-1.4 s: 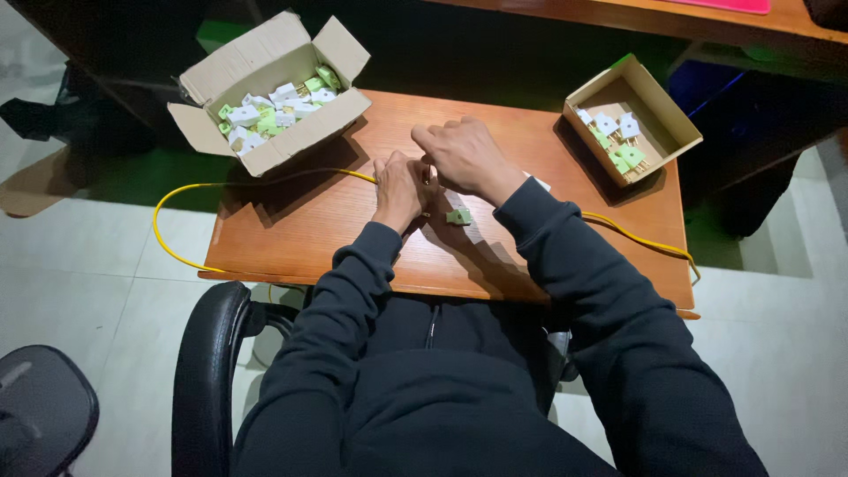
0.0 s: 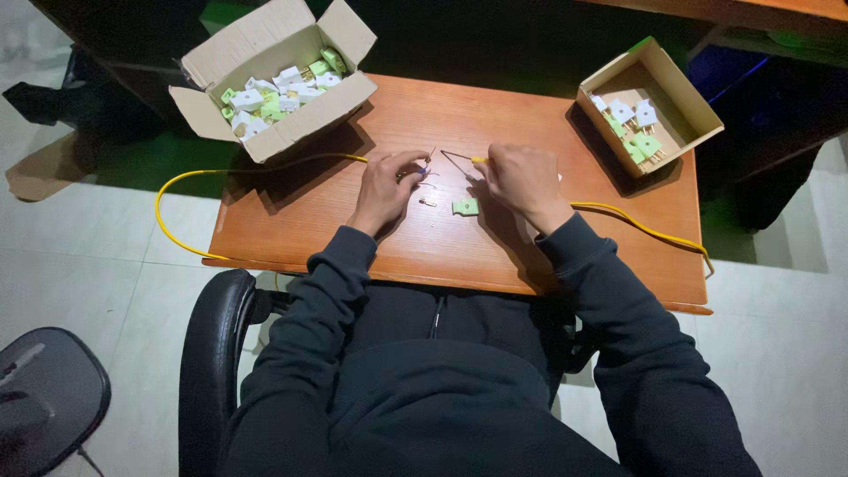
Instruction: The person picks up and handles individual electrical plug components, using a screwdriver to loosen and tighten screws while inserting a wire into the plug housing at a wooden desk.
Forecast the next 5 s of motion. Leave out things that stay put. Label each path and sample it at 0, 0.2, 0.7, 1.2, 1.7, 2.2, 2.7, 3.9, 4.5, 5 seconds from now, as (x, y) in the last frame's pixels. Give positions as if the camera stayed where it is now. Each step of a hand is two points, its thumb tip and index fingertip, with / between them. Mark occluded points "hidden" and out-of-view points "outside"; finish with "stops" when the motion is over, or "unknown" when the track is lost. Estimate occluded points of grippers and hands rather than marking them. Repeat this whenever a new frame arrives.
yellow-handled screwdriver: (472, 159) (471, 164) (435, 161) stops
brass plug pin: (427, 203) (427, 203) (427, 203) (427, 203) (427, 203) (427, 203) (427, 203) (438, 188) stops
brass plug pin: (432, 154) (443, 165) (437, 167) (439, 171) (438, 174) (428, 175) (430, 169) (434, 179) stops
left hand: (422, 178)/(429, 153) (423, 176)/(425, 136) (426, 178)/(429, 174) (428, 174)/(429, 174) (428, 174)/(425, 172) (428, 173)/(423, 172) (416, 172)/(420, 182) (427, 185)/(429, 179) (431, 188)/(429, 182) (434, 190)/(429, 185)
right hand: (482, 169)/(497, 168) (481, 176)/(495, 174) (463, 186)/(473, 179) (436, 201)/(439, 197) (435, 199)/(441, 201) (437, 177)/(436, 174) (437, 179)/(437, 172) (448, 188)/(446, 190) (440, 181)/(445, 180) (437, 187)/(440, 185)

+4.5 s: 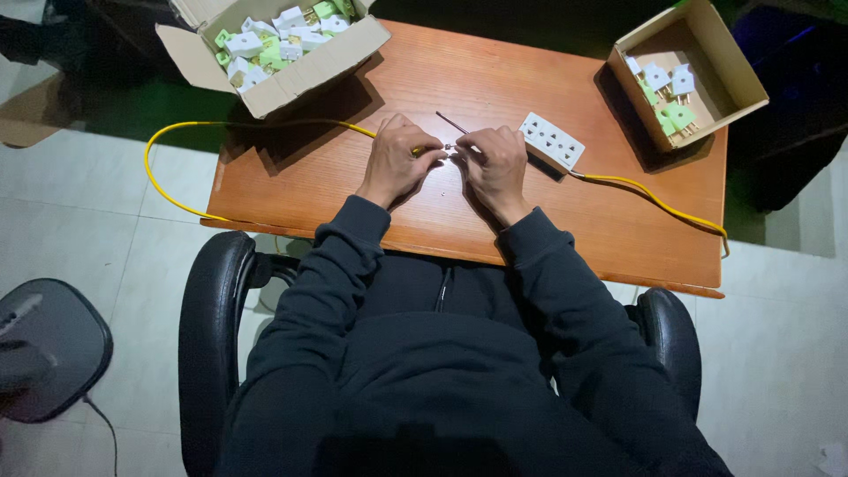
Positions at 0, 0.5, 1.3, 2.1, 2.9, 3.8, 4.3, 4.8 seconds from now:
yellow-handled screwdriver: (461, 131) (461, 131) (475, 136) (442, 128) (445, 137) (439, 125) (448, 125) (437, 127)
left hand: (443, 154)/(441, 148) (446, 156)/(441, 151) (444, 154)/(443, 150) (447, 146)/(443, 145) (445, 150)/(442, 147) (450, 144)/(444, 141) (449, 145)/(442, 145) (447, 137)/(444, 144)
right hand: (453, 147)/(459, 145) (449, 154)/(453, 151) (472, 142)/(467, 130) (502, 111)/(487, 115) (493, 124)/(485, 133) (471, 111)/(457, 115) (471, 112)/(469, 119) (460, 108)/(462, 112)

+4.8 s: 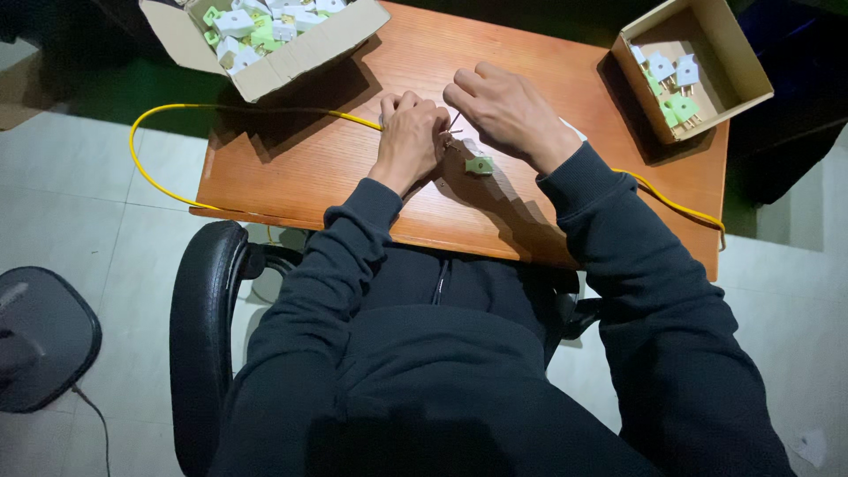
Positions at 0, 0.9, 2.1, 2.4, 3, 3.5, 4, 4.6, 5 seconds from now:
left hand: (446, 126)/(443, 134) (435, 137)/(436, 140) (432, 132)/(438, 136) (447, 135)/(439, 141) (449, 138)/(443, 130) (444, 140)/(439, 141) (454, 142)/(445, 139) (454, 138)/(447, 133) (455, 135)/(447, 136)
right hand: (460, 97)/(463, 101) (454, 95)/(462, 92) (457, 84)/(463, 85) (444, 99)/(449, 89) (448, 110)/(456, 89) (450, 99)/(451, 89) (450, 103)/(438, 91) (446, 110)/(448, 91) (456, 104)/(452, 91)

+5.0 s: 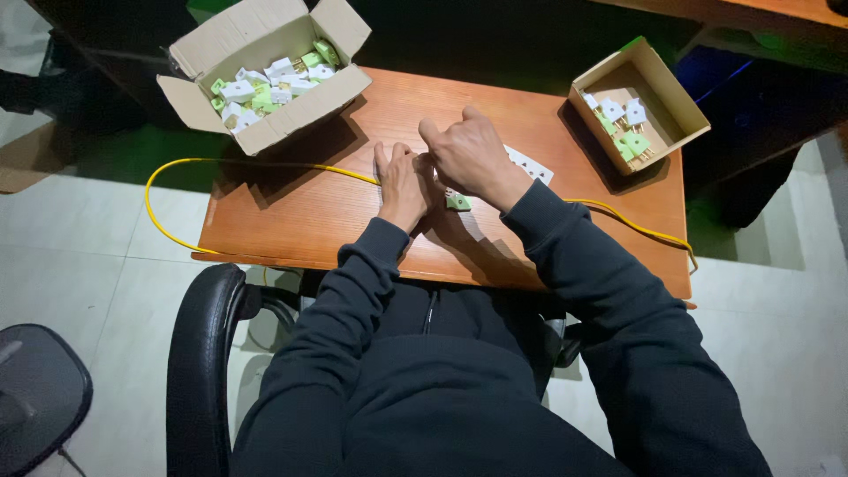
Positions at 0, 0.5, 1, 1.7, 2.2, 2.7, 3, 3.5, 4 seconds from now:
yellow-handled screwdriver: (435, 167) (435, 153) (454, 159) (425, 153) stops
green plug base half: hidden hidden hidden (398, 201) (420, 192) (412, 186) (420, 185) stops
brass plug pin: hidden hidden (438, 193) (411, 148) (410, 149) (417, 166) hidden hidden hidden
brass plug pin: hidden hidden (439, 186) (402, 146) (397, 147) (408, 158) (417, 163) (431, 171) hidden
left hand: (438, 176)/(431, 177) (439, 178)/(427, 173) (424, 192)/(421, 184) (394, 157)/(395, 159) (390, 152)/(387, 157) (398, 165)/(394, 171) (410, 179)/(403, 182) (419, 180)/(413, 182) (418, 190)/(415, 191)
right hand: (436, 148)/(431, 138) (442, 145)/(453, 136) (464, 173)/(474, 170) (422, 205)/(423, 196) (427, 180)/(415, 179) (423, 188)/(417, 194) (439, 183)/(438, 179) (438, 183)/(437, 192) (438, 184)/(434, 189)

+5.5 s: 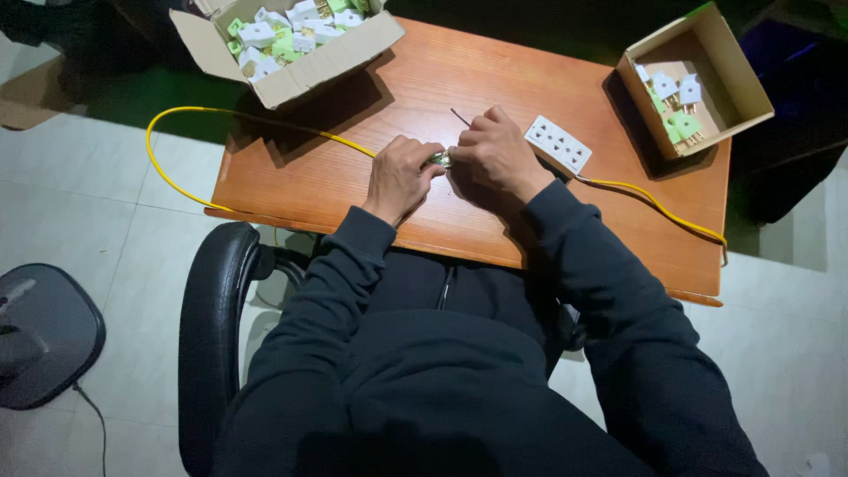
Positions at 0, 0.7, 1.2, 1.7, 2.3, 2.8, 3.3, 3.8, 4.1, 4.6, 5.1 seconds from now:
green plug cover half: hidden (483, 169) (467, 159) (440, 160) (439, 160) (430, 162) (431, 160) (442, 157) (445, 154) (439, 139) (439, 135)
green plug base half: (440, 159) (446, 160) (445, 161) (437, 164) (438, 165) (429, 166) (431, 164) (442, 162) (445, 159) (439, 144) (439, 139)
brass plug pin: hidden (455, 161) hidden hidden hidden hidden hidden hidden hidden (449, 126) (449, 121)
brass plug pin: hidden (455, 153) hidden hidden hidden hidden hidden hidden hidden (444, 123) (443, 120)
left hand: (445, 169)/(442, 152) (445, 169)/(444, 158) (445, 171)/(444, 155) (435, 175)/(437, 142) (433, 173)/(431, 141) (433, 178)/(433, 148) (428, 170)/(425, 158) (442, 172)/(435, 167) (449, 166)/(447, 151) (441, 153)/(434, 140) (440, 148)/(432, 136)
right hand: (461, 151)/(465, 162) (490, 182)/(484, 163) (472, 177)/(469, 158) (456, 166)/(445, 156) (446, 162)/(439, 156) (439, 166)/(439, 162) (432, 173)/(440, 156) (442, 169)/(440, 150) (451, 163)/(443, 135) (475, 158)/(478, 142) (463, 174)/(463, 166)

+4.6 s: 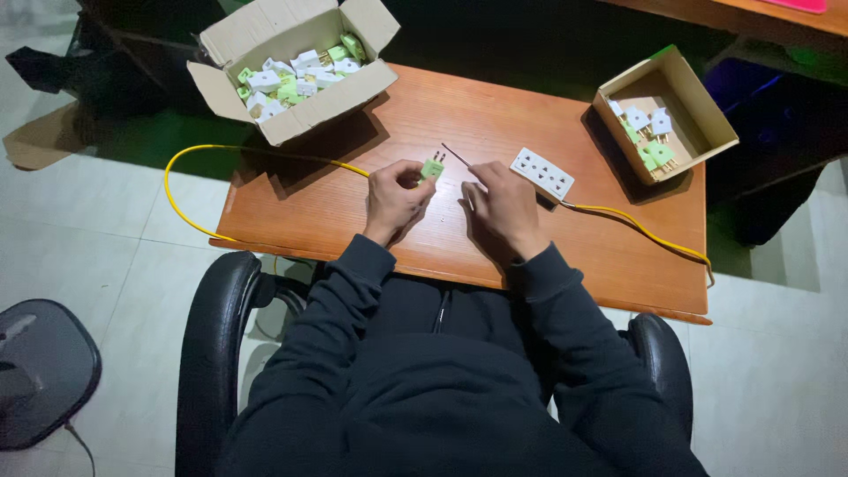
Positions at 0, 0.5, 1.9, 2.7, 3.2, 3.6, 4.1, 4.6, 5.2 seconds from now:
right hand: (467, 186)/(469, 172) (455, 202)/(456, 194) (442, 166)/(433, 167) (453, 154)/(440, 166) (459, 152)/(444, 172) (443, 163)/(439, 162) (443, 166)/(439, 168) (444, 167)/(444, 163) (442, 169)/(446, 162)

